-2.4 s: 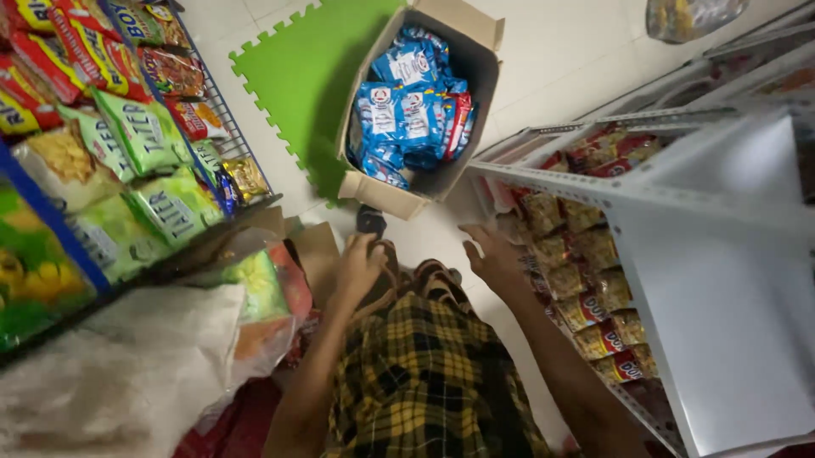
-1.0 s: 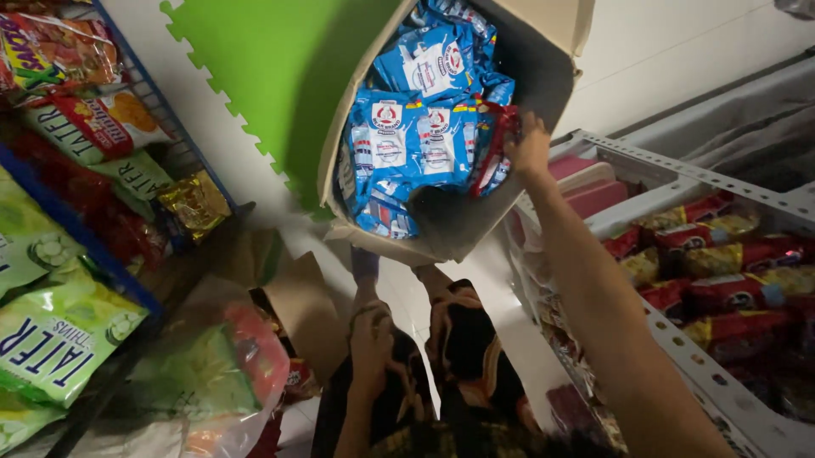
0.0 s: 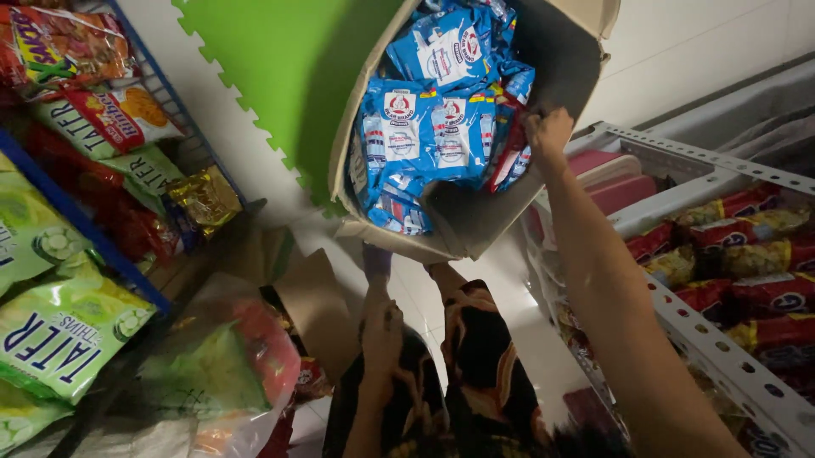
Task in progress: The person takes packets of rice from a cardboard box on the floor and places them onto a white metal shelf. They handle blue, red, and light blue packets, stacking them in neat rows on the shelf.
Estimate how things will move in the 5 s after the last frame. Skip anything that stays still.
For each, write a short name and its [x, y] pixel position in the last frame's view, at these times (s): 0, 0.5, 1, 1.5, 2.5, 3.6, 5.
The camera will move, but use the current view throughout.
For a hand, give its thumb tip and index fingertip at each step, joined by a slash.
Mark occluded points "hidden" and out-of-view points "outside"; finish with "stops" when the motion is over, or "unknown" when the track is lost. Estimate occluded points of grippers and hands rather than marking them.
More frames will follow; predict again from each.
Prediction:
red Alaska milk powder packet: [511, 148] [515, 146] [507, 153] [505, 189] [486, 378] outside hidden
left hand: [398, 313]/[393, 303] [396, 316]/[392, 306] [397, 316]/[392, 304] [412, 332]/[398, 308] outside/[507, 417] outside unknown
right hand: [533, 115]/[536, 113] [526, 107]/[532, 104] [539, 138]/[530, 124] [515, 231]/[515, 240] outside outside unknown

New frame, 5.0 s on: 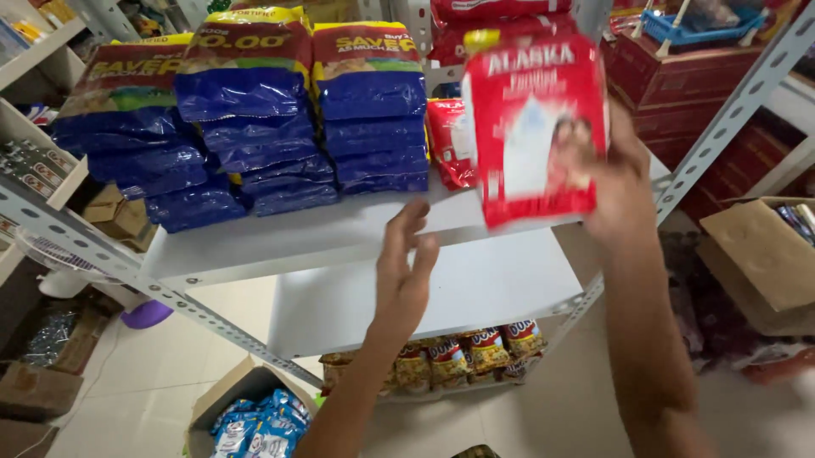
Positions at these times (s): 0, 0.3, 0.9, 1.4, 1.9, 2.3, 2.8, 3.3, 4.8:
red Alaska milk powder packet: [535, 127] [498, 95] [473, 111] [476, 117] [473, 118] [480, 117] stops
left hand: [433, 239]/[417, 202] [424, 188]/[430, 168] [435, 170]/[446, 147] [467, 173]/[458, 151] [481, 191]/[459, 157] stops
right hand: [562, 150]/[565, 115] [524, 94]/[526, 76] [489, 112]/[505, 73] [458, 106]/[454, 86] [441, 109]/[439, 94] [486, 68]/[481, 57] [487, 83]/[481, 83] [455, 120]/[446, 100] [494, 184]/[502, 148]

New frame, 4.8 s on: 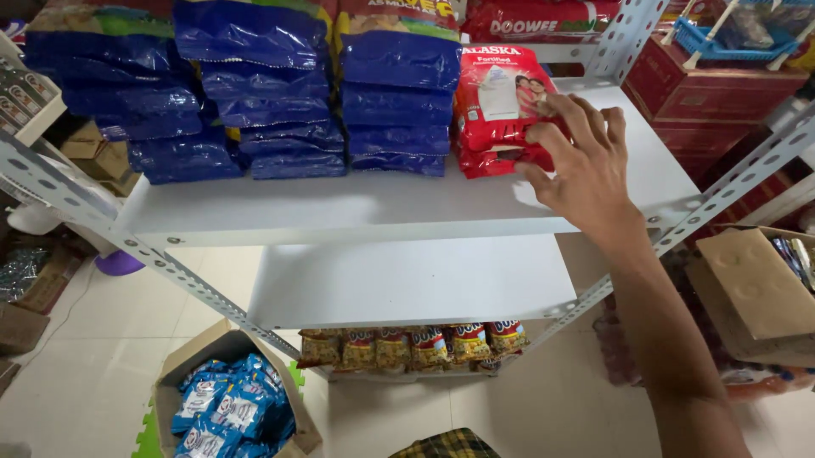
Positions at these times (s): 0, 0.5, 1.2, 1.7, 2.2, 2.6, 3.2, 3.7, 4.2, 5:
red Alaska milk powder packet: [506, 97] [500, 114] [500, 114] hidden hidden hidden hidden hidden hidden hidden
light blue Bear Brand packet: hidden hidden hidden hidden hidden hidden hidden [195, 438] [181, 444] outside
right hand: [518, 174]/[535, 136] [520, 178]/[537, 137] [450, 284]/[466, 276] [325, 402]/[332, 395] [304, 457]/[307, 445] outside/[290, 457] [271, 447]/[273, 439] [272, 442]/[273, 435] [234, 426]/[232, 414] [226, 434]/[219, 409]

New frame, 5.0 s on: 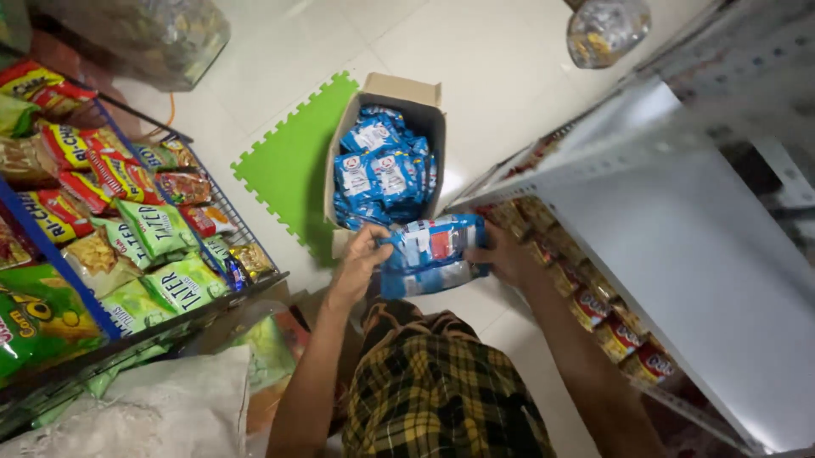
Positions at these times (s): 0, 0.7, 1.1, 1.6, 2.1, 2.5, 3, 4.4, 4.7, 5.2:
light blue Bear Brand packet: [430, 254] [507, 283] [528, 296] [537, 296] [559, 298] [588, 325] [582, 339] [576, 352] [568, 357] [599, 378]
left hand: [392, 249]/[390, 240] [459, 233]/[490, 225] [475, 239]/[510, 246] [492, 241]/[522, 248] [537, 305]/[515, 246] [556, 333]/[546, 270] [568, 352]/[567, 295] [548, 336]/[561, 308] [550, 329]/[556, 311] [596, 351]/[598, 339]
right hand: [464, 254]/[458, 219] [521, 331]/[517, 321] [580, 326]/[593, 283] [566, 330]/[587, 294] [579, 324]/[605, 288] [625, 313]/[633, 284] [614, 318]/[620, 312] [614, 345]/[627, 340] [602, 350]/[613, 338] [620, 394]/[638, 366]

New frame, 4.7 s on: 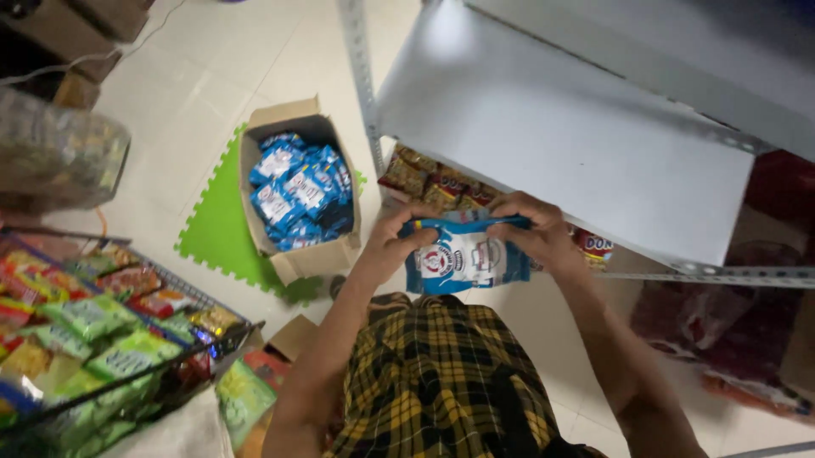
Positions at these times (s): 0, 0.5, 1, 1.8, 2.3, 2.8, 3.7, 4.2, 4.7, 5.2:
light blue Bear Brand packet: [466, 253] [492, 256] [525, 225] [579, 212] outside outside outside outside hidden hidden
left hand: [436, 237]/[437, 220] [477, 235]/[477, 224] [482, 212]/[476, 169] [560, 189]/[550, 169] [676, 216]/[649, 129] [637, 209]/[633, 157] [583, 212]/[577, 171] [538, 218]/[530, 185] [517, 231]/[520, 205] [412, 250]/[413, 236]
right hand: [493, 232]/[497, 217] [514, 260]/[523, 229] [547, 238]/[554, 222] [608, 231]/[603, 214] outside outside outside outside [642, 124]/[647, 91] [438, 263]/[435, 244]

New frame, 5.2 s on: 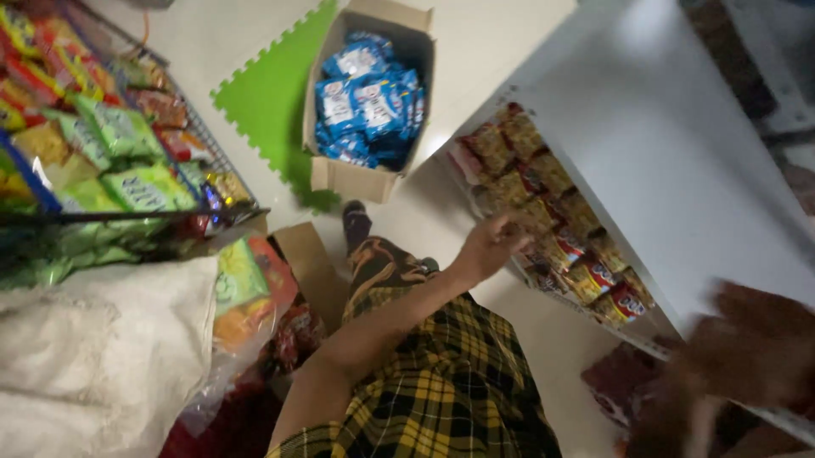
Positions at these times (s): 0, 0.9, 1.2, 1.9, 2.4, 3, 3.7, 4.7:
light blue Bear Brand packet: hidden [377, 132] [377, 132] [385, 138] [388, 110] [430, 122] [468, 155] [472, 149]
left hand: [524, 241]/[531, 228] [361, 148]/[364, 142] [367, 148]/[366, 138] [379, 149]/[377, 136] [358, 120]/[360, 119] [377, 121]/[382, 102] [447, 121]/[443, 100] [447, 98]/[448, 88]
right hand: [597, 281]/[604, 261] [407, 155]/[409, 155] [412, 156]/[413, 149] [415, 155]/[412, 149] [422, 110]/[430, 97] [461, 118]/[468, 108] [481, 163]/[506, 145] [478, 160]/[507, 137]

